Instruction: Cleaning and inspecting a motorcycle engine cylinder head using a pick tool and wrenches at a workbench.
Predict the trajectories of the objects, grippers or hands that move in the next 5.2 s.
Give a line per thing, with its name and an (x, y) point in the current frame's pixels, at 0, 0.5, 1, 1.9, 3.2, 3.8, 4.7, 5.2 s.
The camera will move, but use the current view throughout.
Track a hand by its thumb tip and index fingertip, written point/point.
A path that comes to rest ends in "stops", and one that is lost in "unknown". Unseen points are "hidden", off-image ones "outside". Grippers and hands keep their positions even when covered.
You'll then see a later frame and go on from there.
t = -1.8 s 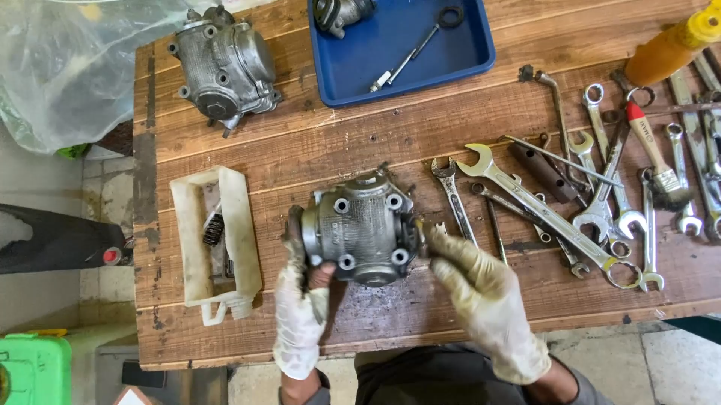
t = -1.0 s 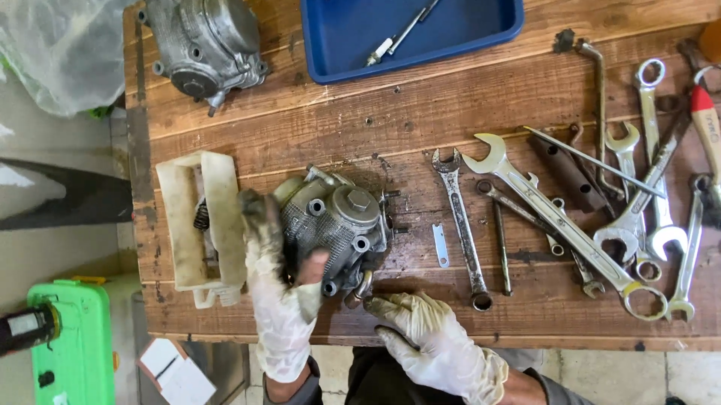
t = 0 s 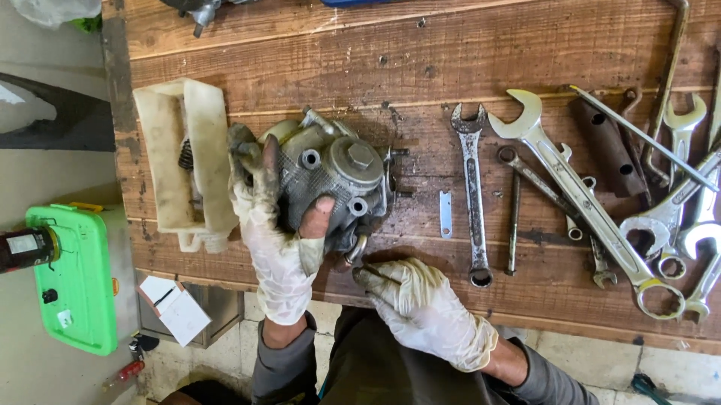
finned metal cylinder head: (329, 186) (313, 200) (335, 170) (335, 161) (335, 166) (320, 162) (337, 155) (317, 161)
intake manifold elbow with rubber collar: outside outside outside outside outside outside outside (349, 217)
left hand: (329, 200)/(265, 143) (223, 179)/(256, 121) (258, 119)/(291, 98) (264, 177)/(276, 98) (316, 199)/(309, 149) (186, 100)/(269, 43) (222, 62)/(288, 39) (220, 94)/(270, 59)
right hand: (374, 294)/(358, 273) (353, 296)/(383, 240) (377, 223)/(368, 206) (397, 99)/(379, 77) (277, 78)/(294, 63) outside outside (385, 194)/(454, 225)

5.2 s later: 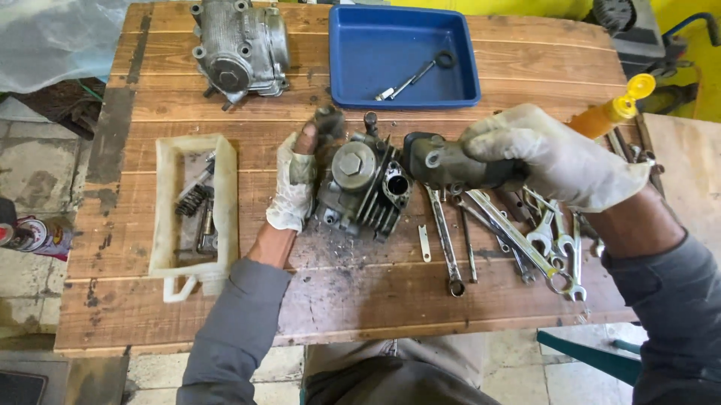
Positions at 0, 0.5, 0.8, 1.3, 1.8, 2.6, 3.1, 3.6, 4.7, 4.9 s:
finned metal cylinder head: (363, 183) (366, 189) (369, 185) (384, 173) (386, 147) (399, 136) (397, 135) (399, 132) (397, 138) (398, 138)
intake manifold elbow with rubber collar: (456, 164) (427, 196) (414, 196) (421, 173) (421, 140) (438, 124) (436, 120) (431, 119) (446, 148) (448, 149)
long steel bolt: (402, 88) (402, 88) (402, 88) (402, 88) (402, 88) (402, 88) (403, 88) (431, 30) hidden hidden
left hand: (311, 128)/(334, 117) (400, 214)/(382, 141) (404, 208)/(396, 143) (397, 214)/(388, 139) (396, 181)/(389, 132) (403, 190)/(397, 137) (396, 189)/(394, 135) (394, 187)/(398, 136) (394, 201)/(394, 148) (398, 198)/(397, 152)
right hand: (475, 151)/(503, 168) (432, 155)/(420, 194) (433, 159)/(408, 207) (478, 85)/(473, 82) (402, 97)/(384, 87) (403, 74)/(389, 69) (411, 95)/(399, 91) (432, 46)/(428, 34) (423, 150)/(409, 141) (432, 136)/(412, 126)

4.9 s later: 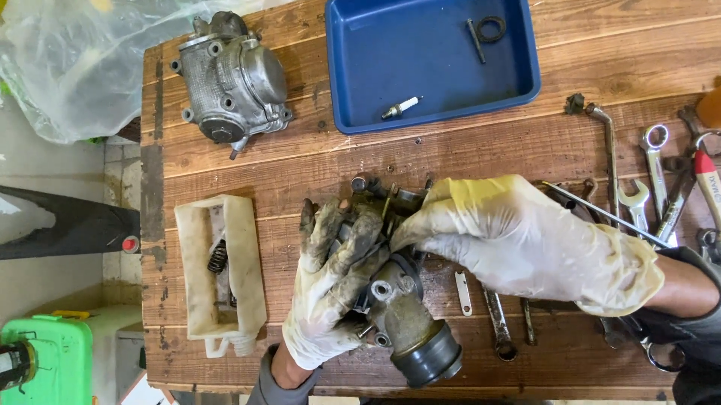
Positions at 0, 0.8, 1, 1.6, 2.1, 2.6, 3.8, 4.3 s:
finned metal cylinder head: (383, 231) (386, 231) (387, 230) (386, 234) (364, 264) (358, 299) (356, 282) (356, 284)
intake manifold elbow with rubber collar: (410, 324) (413, 325) (411, 320) (412, 319) (405, 319) (431, 317) (401, 307) (409, 302)
left hand: (380, 324)/(382, 251) (382, 336)/(376, 255) (377, 332)/(372, 253) (380, 331)/(373, 250) (389, 345)/(368, 259) (408, 339)/(343, 251) (399, 319)/(368, 247) (400, 322)/(369, 250)
right hand: (419, 244)/(392, 228) (416, 269)/(405, 225) (414, 270)/(404, 223) (469, 239)/(451, 191) (474, 348)/(473, 277) (433, 355)/(470, 302) (417, 361)/(422, 265) (403, 316)/(431, 318)

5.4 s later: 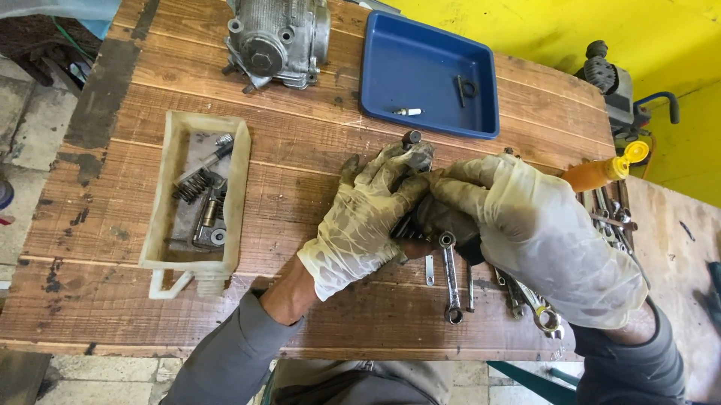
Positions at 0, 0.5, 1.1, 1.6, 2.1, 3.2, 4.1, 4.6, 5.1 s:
intake manifold elbow with rubber collar: (453, 225) (450, 223) (463, 218) (475, 205) (479, 221) (460, 217) (448, 218) (452, 217) (461, 223)
left hand: (434, 251)/(434, 176) (432, 250)/(434, 178) (443, 250)/(447, 178) (471, 242)/(461, 174) (470, 258)/(458, 188) (454, 252)/(444, 183) (445, 254)/(446, 176) (445, 252)/(443, 170) (444, 237)/(448, 176)
right hand: (451, 209)/(430, 177) (457, 201)/(443, 179) (486, 193)/(472, 186) (516, 186)/(512, 169) (499, 199)/(501, 188) (460, 215)/(458, 189) (457, 191)/(442, 181) (471, 198)/(466, 203) (490, 203)/(478, 183)

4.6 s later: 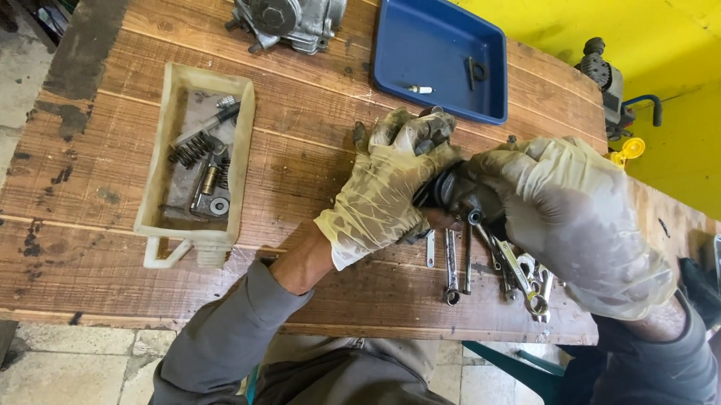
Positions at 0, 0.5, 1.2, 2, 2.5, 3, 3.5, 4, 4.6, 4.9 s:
intake manifold elbow with rubber collar: (471, 197) (481, 203) (495, 200) (489, 199) (474, 194) (465, 195) (472, 197) (482, 198) (495, 195) (493, 196)
long steel bolt: hidden hidden hidden hidden hidden hidden hidden (489, 174) (509, 167) (509, 170)
left hand: (461, 232)/(465, 148) (462, 216)/(472, 155) (471, 233)/(470, 157) (466, 227)/(463, 153) (463, 218)/(457, 151) (457, 230)/(460, 147) (459, 225)/(461, 147) (471, 229)/(471, 137) (487, 234)/(477, 117) (484, 233)/(476, 121)
right hand: (489, 179)/(481, 184) (507, 186)/(494, 165) (512, 179)/(531, 172) (501, 171)/(505, 163) (467, 172)/(484, 161) (470, 168)/(484, 171) (478, 163)/(475, 151) (490, 153)/(498, 153) (520, 169)/(522, 155) (519, 174)/(519, 160)

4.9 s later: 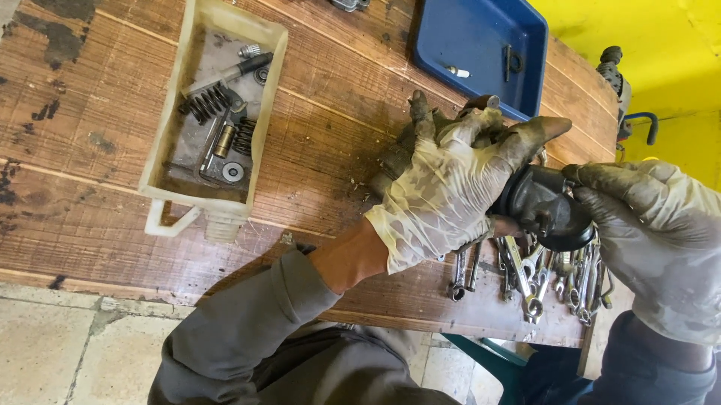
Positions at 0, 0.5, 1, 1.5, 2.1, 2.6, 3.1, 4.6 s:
finned metal cylinder head: (456, 180) (458, 180) (458, 179) (471, 190) (482, 182) (486, 183) (517, 194) (498, 183)
intake manifold elbow with rubber collar: (548, 206) (543, 208) (535, 209) (518, 203) (517, 206) (515, 205) (545, 215) (549, 203)
long steel bolt: (568, 180) (559, 185) (547, 182) hidden hidden hidden hidden hidden
left hand: (519, 239)/(558, 124) (520, 244)/(551, 128) (508, 242)/(539, 127) (496, 228)/(538, 136) (495, 231)/(536, 133) (505, 217)/(519, 126) (566, 153)/(543, 142) (516, 234)/(583, 124)
right hand: (578, 186)/(583, 171) (568, 193)/(582, 176) (560, 197)/(566, 174) (539, 198)/(581, 207) (516, 181)/(549, 195) (540, 185)/(560, 184) (530, 213)/(516, 192) (560, 190)/(563, 177)

